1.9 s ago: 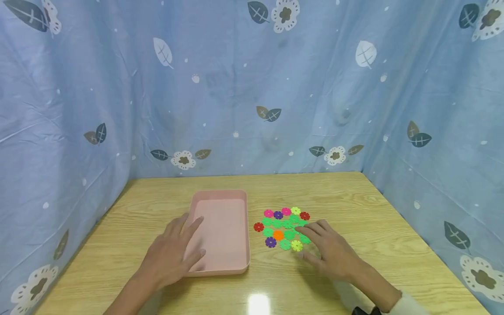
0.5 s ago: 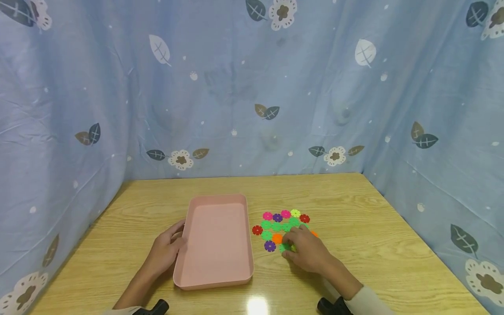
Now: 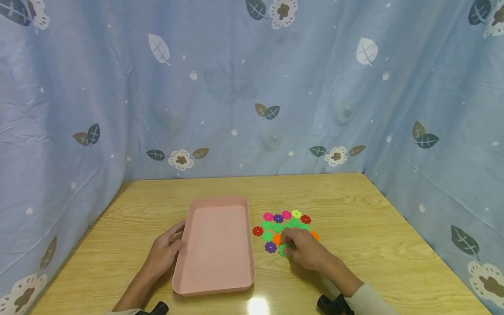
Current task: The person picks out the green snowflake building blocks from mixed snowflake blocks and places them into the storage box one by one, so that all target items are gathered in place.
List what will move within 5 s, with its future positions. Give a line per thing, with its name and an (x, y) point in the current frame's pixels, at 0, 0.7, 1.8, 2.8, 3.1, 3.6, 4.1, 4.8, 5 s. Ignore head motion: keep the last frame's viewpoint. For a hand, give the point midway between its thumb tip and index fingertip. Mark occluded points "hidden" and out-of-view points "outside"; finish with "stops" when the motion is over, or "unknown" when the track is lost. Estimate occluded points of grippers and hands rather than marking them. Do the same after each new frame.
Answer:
green snowflake block: (283, 250) (261, 225) (209, 216) (201, 222) (199, 224) stops
right hand: (284, 250) (261, 224) (208, 214) (202, 220) (201, 222) (199, 223) (200, 222) (200, 218) (202, 215)

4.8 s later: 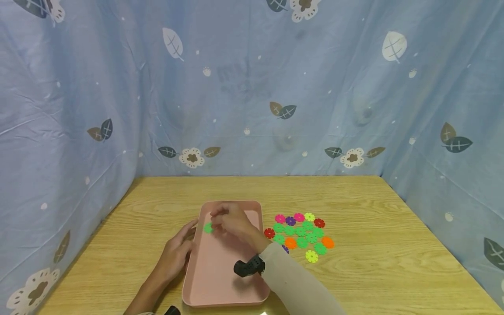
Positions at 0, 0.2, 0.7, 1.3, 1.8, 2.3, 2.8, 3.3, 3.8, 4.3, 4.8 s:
green snowflake block: (280, 239) (280, 239) (280, 239) (280, 239) (280, 239) (280, 239) (280, 239) (279, 239) (277, 231) (265, 214) (246, 210)
right hand: (211, 219) (213, 217) (224, 215) (245, 220) (270, 218) (276, 237) (280, 242) (282, 242) (280, 231) (266, 211) (247, 208)

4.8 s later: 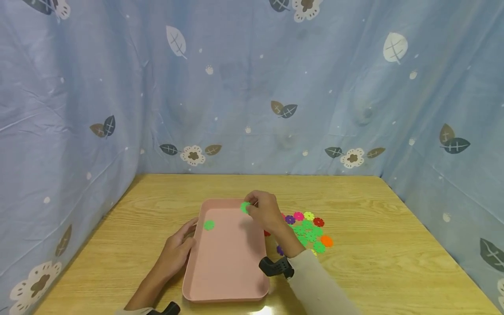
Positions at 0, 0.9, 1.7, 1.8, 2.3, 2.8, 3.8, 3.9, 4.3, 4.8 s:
green snowflake block: (246, 207) (222, 215) (219, 224) stops
right hand: (246, 205) (224, 215) (220, 222) (221, 222) (220, 223) (223, 221) (242, 209) (245, 209) (263, 212) (279, 211)

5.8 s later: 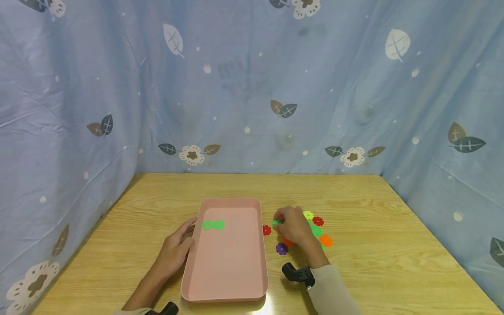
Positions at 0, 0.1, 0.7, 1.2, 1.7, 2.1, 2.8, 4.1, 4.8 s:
green snowflake block: (276, 224) (276, 223) (276, 219) (274, 214) (254, 209) (243, 211) (231, 218) (228, 225) (230, 225)
right hand: (275, 226) (275, 226) (276, 221) (272, 214) (254, 209) (243, 208) (232, 217) (231, 224) (231, 213)

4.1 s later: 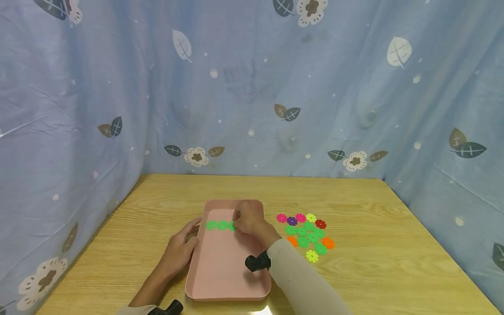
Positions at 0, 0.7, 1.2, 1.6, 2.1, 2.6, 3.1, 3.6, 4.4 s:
green snowflake block: (291, 230) (291, 230) (291, 230) (291, 230) (291, 230) (291, 230) (291, 231) (291, 229) (280, 218)
right hand: (235, 226) (235, 214) (248, 210) (268, 210) (285, 223) (292, 231) (293, 232) (294, 231) (282, 218)

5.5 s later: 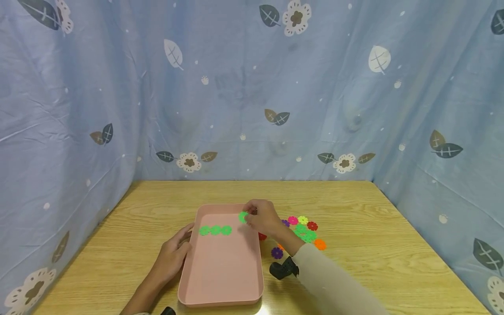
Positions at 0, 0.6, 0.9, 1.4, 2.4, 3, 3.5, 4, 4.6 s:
green snowflake block: (244, 217) (236, 224) (237, 229) stops
right hand: (245, 216) (239, 222) (240, 225) (238, 227) (233, 223) (242, 215) (266, 214) (287, 224) (295, 236)

